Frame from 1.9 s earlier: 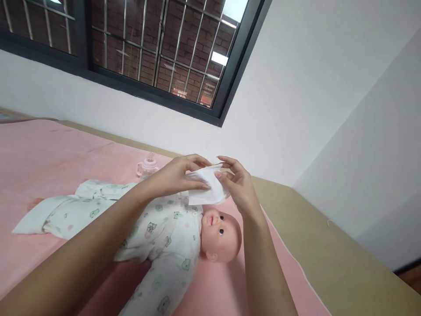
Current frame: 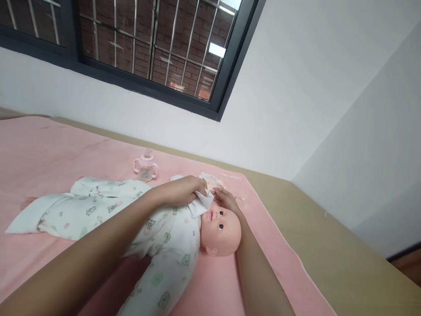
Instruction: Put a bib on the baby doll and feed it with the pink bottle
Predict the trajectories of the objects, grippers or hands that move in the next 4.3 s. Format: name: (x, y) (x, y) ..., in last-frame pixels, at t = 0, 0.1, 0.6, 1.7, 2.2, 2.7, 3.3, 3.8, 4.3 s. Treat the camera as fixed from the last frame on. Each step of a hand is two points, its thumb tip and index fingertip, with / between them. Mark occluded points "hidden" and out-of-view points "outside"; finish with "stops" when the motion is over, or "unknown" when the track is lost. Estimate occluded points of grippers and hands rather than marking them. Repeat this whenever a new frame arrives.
white tissue wipe: (202, 203) (202, 203) (203, 204) (205, 203) (207, 202) (204, 202) (204, 210) (205, 207) (204, 194)
left hand: (188, 195)/(197, 205) (187, 196)/(198, 207) (188, 198)/(200, 212) (193, 198)/(204, 211) (193, 197)/(204, 207) (191, 198)/(203, 211) (190, 203)/(199, 219) (192, 202)/(203, 217) (194, 190)/(202, 200)

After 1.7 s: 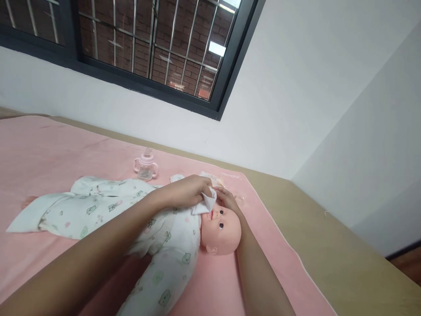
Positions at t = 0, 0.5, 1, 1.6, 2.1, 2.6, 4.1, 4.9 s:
white tissue wipe: (205, 202) (207, 201) (204, 201) (204, 209) (205, 207) (204, 193) (216, 166) (209, 179)
left hand: (193, 197)/(204, 210) (193, 197)/(204, 206) (191, 198)/(203, 210) (190, 202)/(199, 218) (192, 201)/(203, 216) (194, 189)/(202, 199) (142, 151)/(143, 154) (134, 153)/(135, 158)
right hand: (215, 193)/(215, 191) (215, 195)/(215, 190) (215, 191)/(214, 190) (214, 192)/(213, 189) (214, 192)/(214, 189) (215, 190)/(214, 185) (221, 167)/(221, 161) (220, 181)/(218, 179)

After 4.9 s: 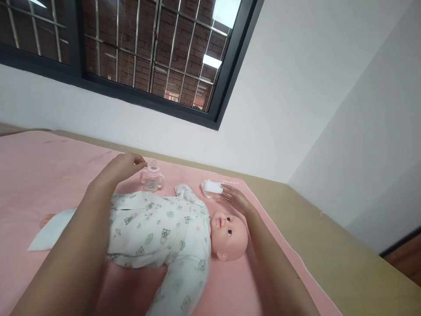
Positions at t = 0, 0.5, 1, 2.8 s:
left hand: (144, 166)/(144, 171) (149, 173)/(141, 161) (162, 185)/(159, 185) unknown
right hand: (224, 189)/(221, 186) (224, 198)/(219, 194) stops

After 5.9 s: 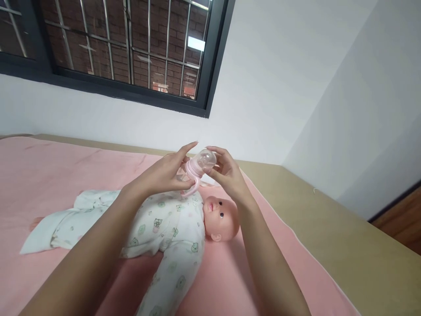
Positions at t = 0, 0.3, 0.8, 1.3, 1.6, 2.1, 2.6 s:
pink baby bottle with handles: (191, 173) (190, 172) (185, 179) (188, 179) (187, 179) (187, 179) (193, 173)
clear bottle cap: (207, 159) (202, 156) (197, 161) (198, 160) (198, 160) (198, 160) (201, 157)
right hand: (204, 170)/(206, 149) (200, 178)/(205, 139) (191, 199)/(204, 140) (189, 189)/(198, 146) (188, 189)/(198, 147) (188, 187)/(198, 148) (190, 186)/(201, 144)

